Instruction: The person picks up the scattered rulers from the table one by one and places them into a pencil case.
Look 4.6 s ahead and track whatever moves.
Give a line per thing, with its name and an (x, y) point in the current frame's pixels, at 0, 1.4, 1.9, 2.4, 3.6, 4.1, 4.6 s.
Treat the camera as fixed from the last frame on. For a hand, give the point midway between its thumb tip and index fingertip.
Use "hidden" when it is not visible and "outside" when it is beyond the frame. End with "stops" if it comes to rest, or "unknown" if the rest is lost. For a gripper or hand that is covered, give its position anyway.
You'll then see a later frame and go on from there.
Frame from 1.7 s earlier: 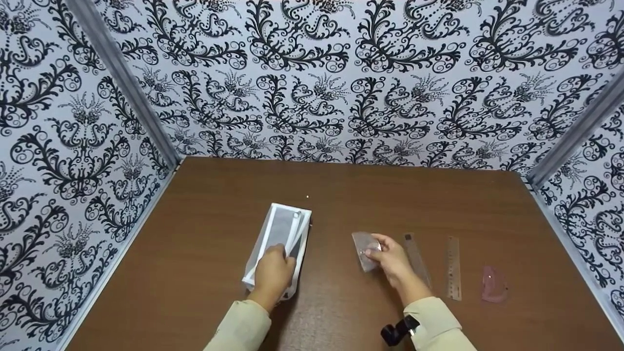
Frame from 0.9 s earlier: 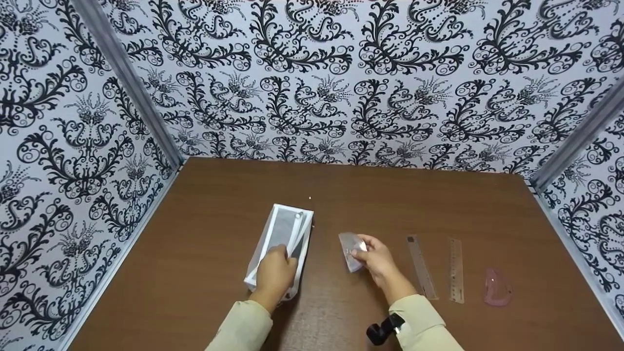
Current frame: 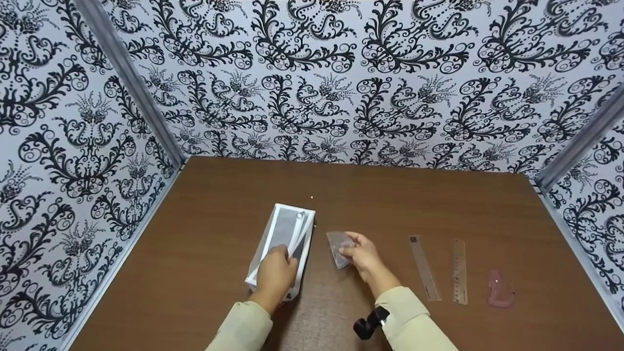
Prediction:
clear triangular set square: (338, 248) (315, 247) (307, 249) hidden hidden hidden hidden
right hand: (343, 246) (316, 247) (307, 247) (303, 249) (296, 250) stops

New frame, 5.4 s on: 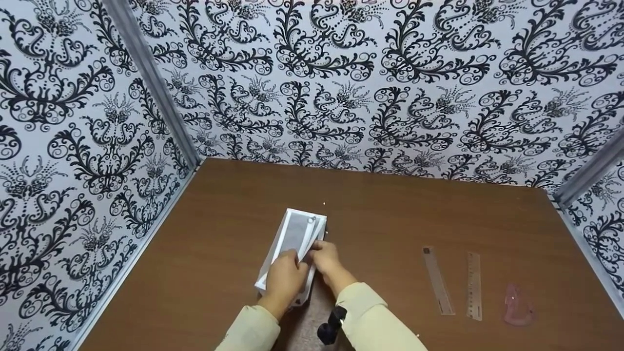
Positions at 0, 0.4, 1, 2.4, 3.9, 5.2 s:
right hand: (309, 255) (317, 249) (335, 244) (382, 249) (435, 266) (443, 272)

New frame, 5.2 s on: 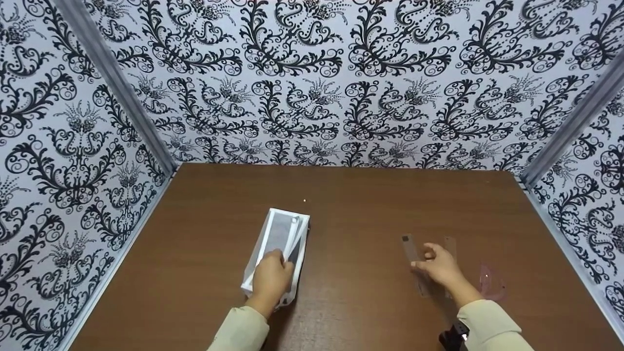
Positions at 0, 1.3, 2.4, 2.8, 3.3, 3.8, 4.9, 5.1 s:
clear ruler with a dark square label: (414, 262) (413, 262) (415, 263) (416, 260) (416, 257) (409, 256) (373, 256) (366, 255)
right hand: (421, 257) (419, 263) (420, 263) (422, 261) (416, 257) (409, 256) (372, 257) (365, 257)

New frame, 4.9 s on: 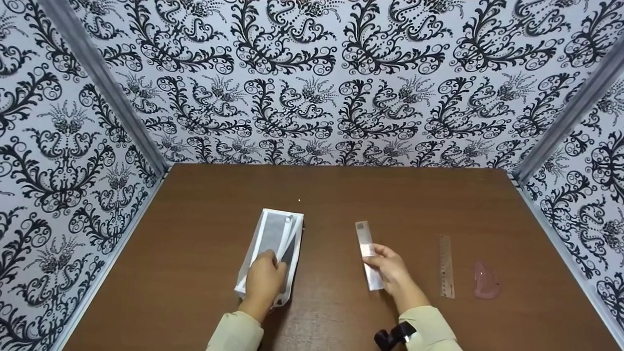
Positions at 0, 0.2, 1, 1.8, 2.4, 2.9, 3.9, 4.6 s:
clear ruler with a dark square label: (369, 255) (362, 255) (338, 253) (315, 254) (303, 259) (293, 262) hidden hidden
right hand: (368, 256) (360, 257) (336, 254) (315, 254) (302, 257) (292, 256) stops

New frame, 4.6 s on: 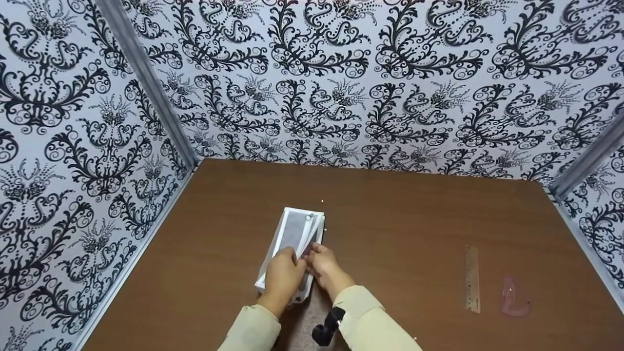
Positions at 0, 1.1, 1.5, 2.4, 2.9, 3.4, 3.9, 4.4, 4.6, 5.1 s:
right hand: (311, 255) (305, 258) (310, 253) (331, 247) (343, 249) (364, 251) (389, 255) (419, 256) (435, 259) (466, 269)

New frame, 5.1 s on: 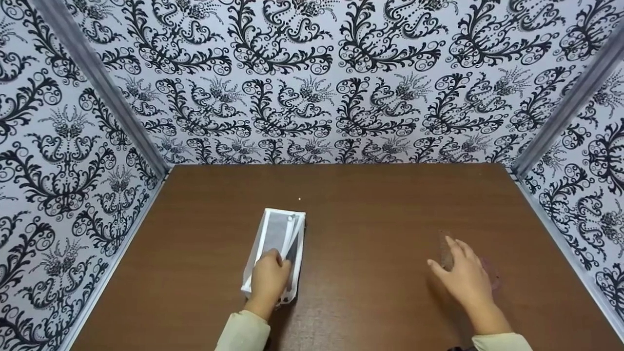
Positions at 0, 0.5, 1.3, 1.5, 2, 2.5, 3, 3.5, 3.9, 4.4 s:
right hand: (439, 252) (455, 256) (458, 252) (457, 251) (457, 248) (455, 250) (452, 254) stops

